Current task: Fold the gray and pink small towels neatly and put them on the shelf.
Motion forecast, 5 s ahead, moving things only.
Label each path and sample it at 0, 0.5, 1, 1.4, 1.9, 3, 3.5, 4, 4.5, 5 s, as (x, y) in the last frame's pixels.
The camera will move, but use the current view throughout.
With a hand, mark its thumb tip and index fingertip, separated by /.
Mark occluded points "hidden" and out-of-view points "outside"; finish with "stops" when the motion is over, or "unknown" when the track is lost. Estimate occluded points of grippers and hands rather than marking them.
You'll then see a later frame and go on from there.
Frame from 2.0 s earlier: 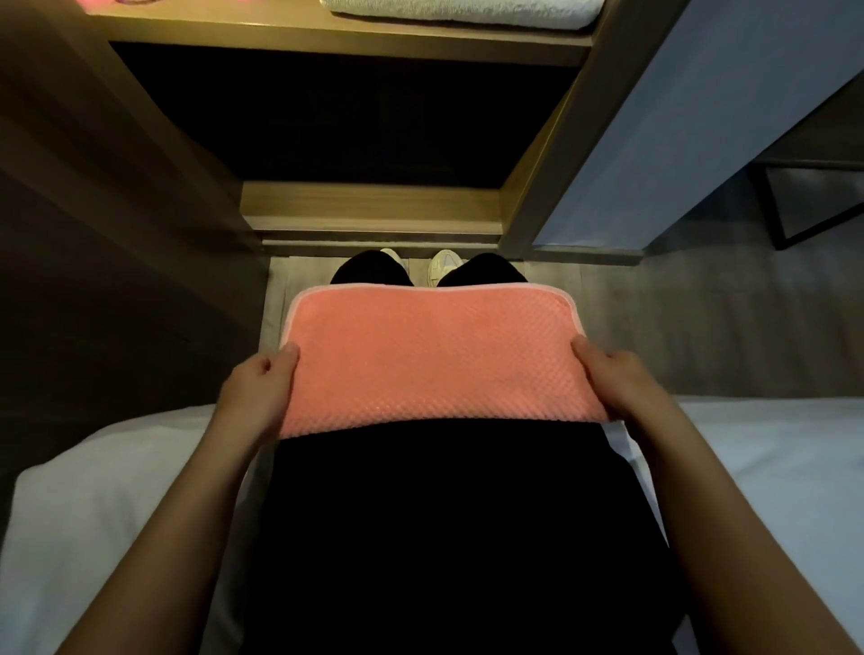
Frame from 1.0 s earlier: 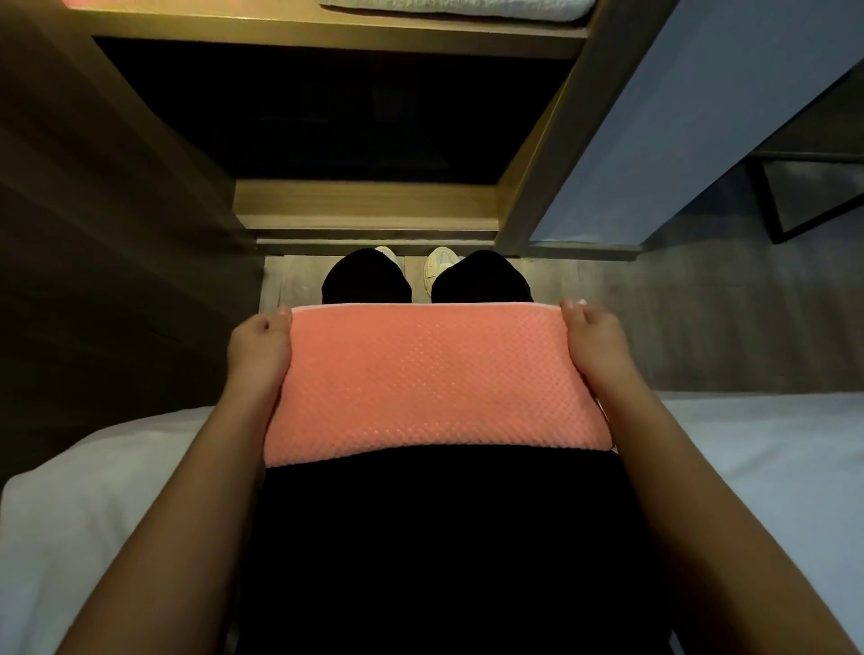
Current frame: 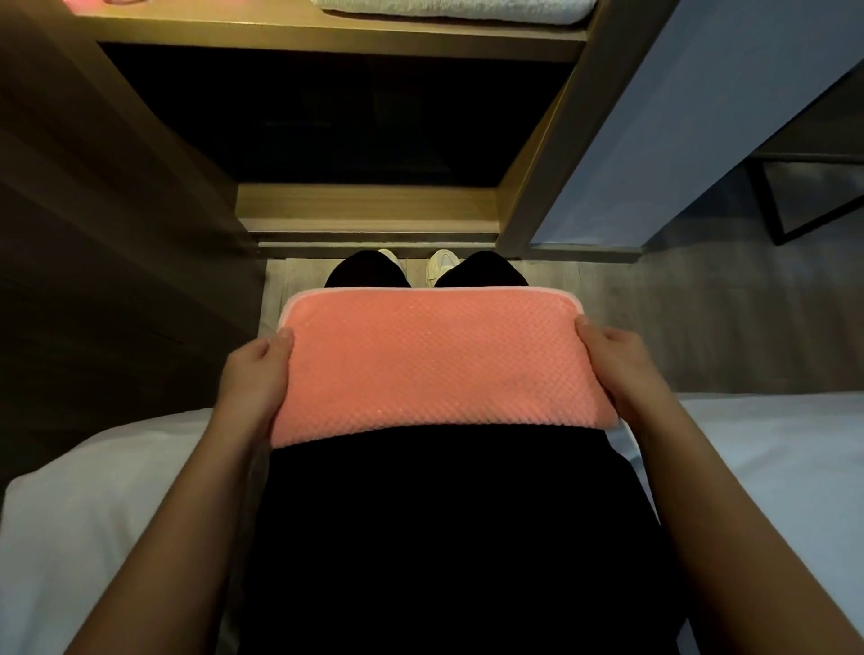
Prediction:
small pink towel: (437, 359) (423, 321) (432, 357) (431, 354) (433, 344) (432, 357) (432, 355) (435, 305) (444, 243) (427, 218)
left hand: (285, 323)/(295, 357) (245, 293)/(256, 327) (287, 326)/(297, 352) (286, 298)/(297, 320) (298, 294)/(307, 328) (288, 340)/(298, 365) (293, 313)/(299, 341) (284, 224)/(296, 252) (421, 190)/(420, 195) (418, 196)/(414, 187)
right hand: (578, 314)/(573, 351) (601, 292)/(590, 320) (570, 319)/(561, 350) (565, 293)/(554, 313) (563, 288)/(550, 322) (572, 321)/(568, 356) (561, 304)/(553, 327) (568, 251)/(565, 268) (452, 212)/(458, 211) (469, 197)/(425, 206)

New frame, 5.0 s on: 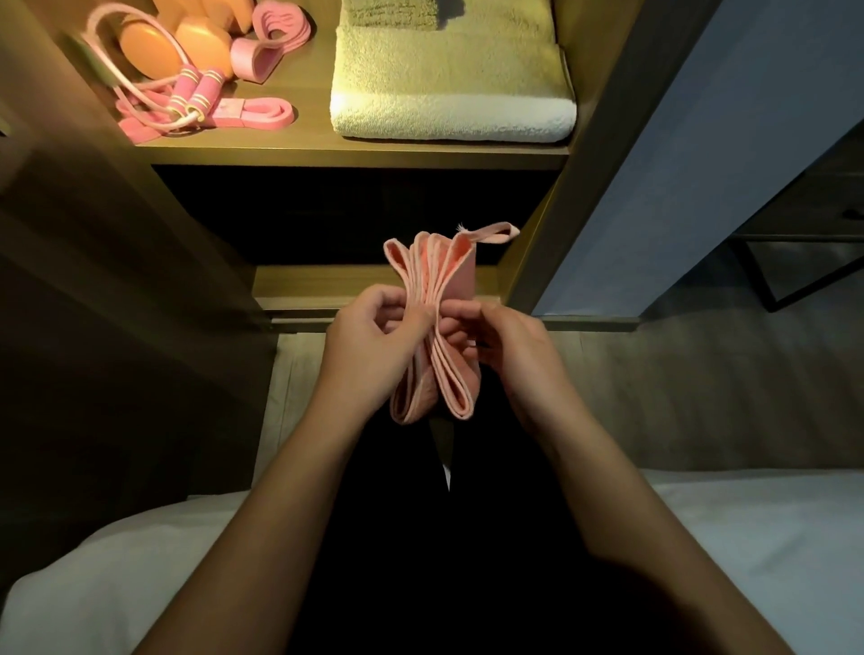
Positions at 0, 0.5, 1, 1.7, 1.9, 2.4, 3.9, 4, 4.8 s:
small pink towel: (436, 321) (434, 347) (439, 336) (406, 305) (392, 292) (396, 290) (399, 250) (408, 247) (429, 253)
left hand: (428, 303)/(424, 295) (402, 311)/(414, 296) (371, 278)/(383, 300) (324, 262)/(336, 270) (309, 203)/(304, 237) (329, 193)/(334, 238) (293, 225)/(333, 239) (300, 221)/(340, 236) (323, 240)/(356, 251)
right hand: (474, 304)/(434, 312) (476, 317)/(477, 295) (469, 327)/(479, 306) (451, 366)/(445, 338) (464, 345)/(452, 325) (478, 298)/(487, 249) (482, 246)/(451, 228) (484, 246)/(460, 230) (553, 214)/(482, 199)

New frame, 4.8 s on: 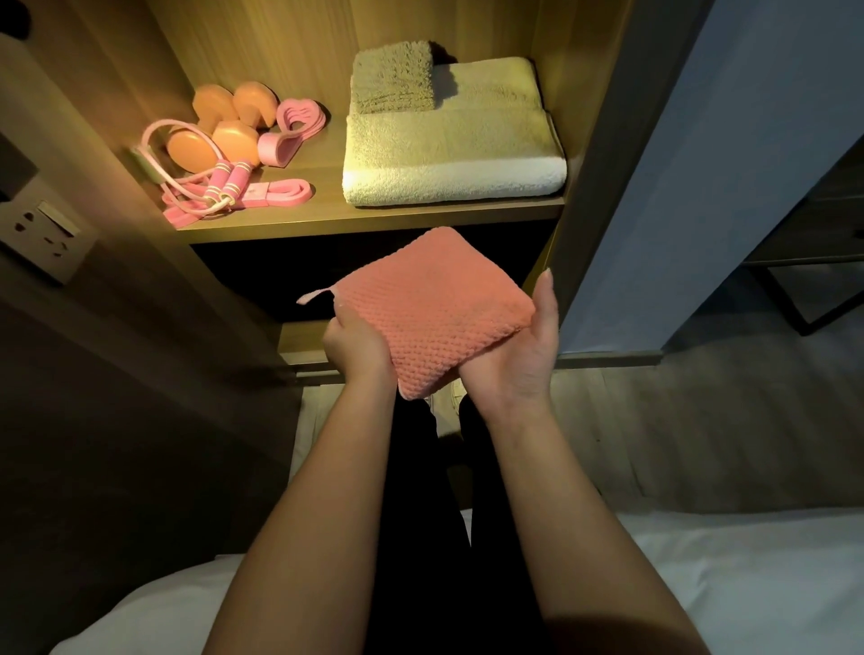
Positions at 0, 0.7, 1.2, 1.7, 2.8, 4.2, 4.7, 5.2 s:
small pink towel: (432, 308) (425, 321) (449, 314) (453, 263) (516, 67) (497, 88) (472, 71) (472, 71)
small fluffy gray towel: (393, 77) (393, 77) (393, 77) (393, 77) (393, 77) (393, 77) (387, 61) (381, 43)
left hand: (337, 302)/(367, 310) (353, 238)/(384, 276) (383, 279)/(408, 311) (401, 258)/(395, 267) (469, 111)/(466, 121) (494, 119)/(482, 91) unknown
right hand: (539, 268)/(476, 258) (487, 295)/(454, 330) (491, 276)/(488, 288) (487, 276)/(502, 281) (539, 123)/(550, 114) (506, 122)/(521, 98) unknown

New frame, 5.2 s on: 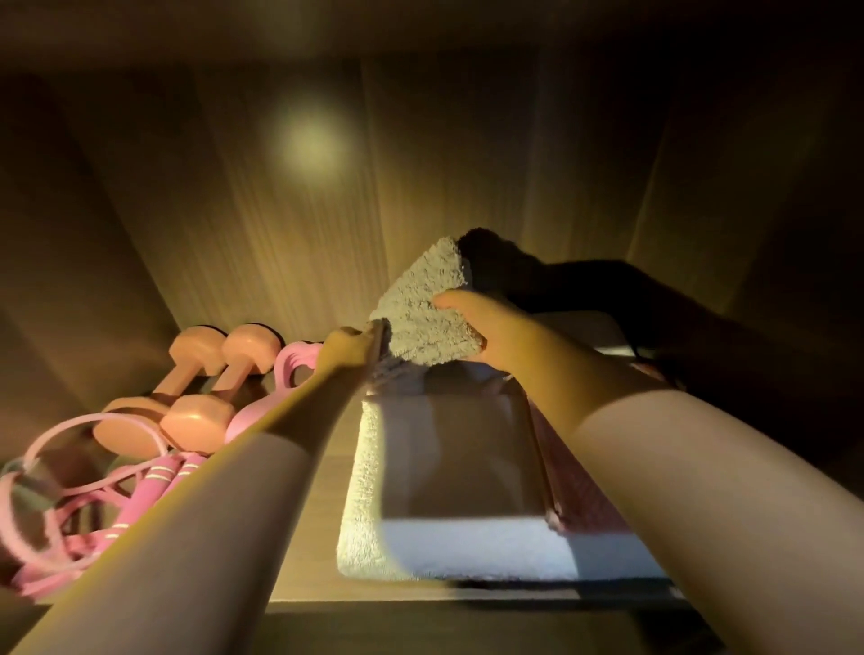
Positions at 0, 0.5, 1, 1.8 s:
small fluffy gray towel: (425, 311) (439, 404) (442, 425) (445, 437)
left hand: (376, 321)/(381, 345) (404, 392)/(410, 416) (396, 414)/(377, 397) (509, 420)/(483, 364)
right hand: (431, 307)/(434, 309) (465, 404)/(469, 414) (486, 432)/(518, 422) (559, 405)/(552, 366)

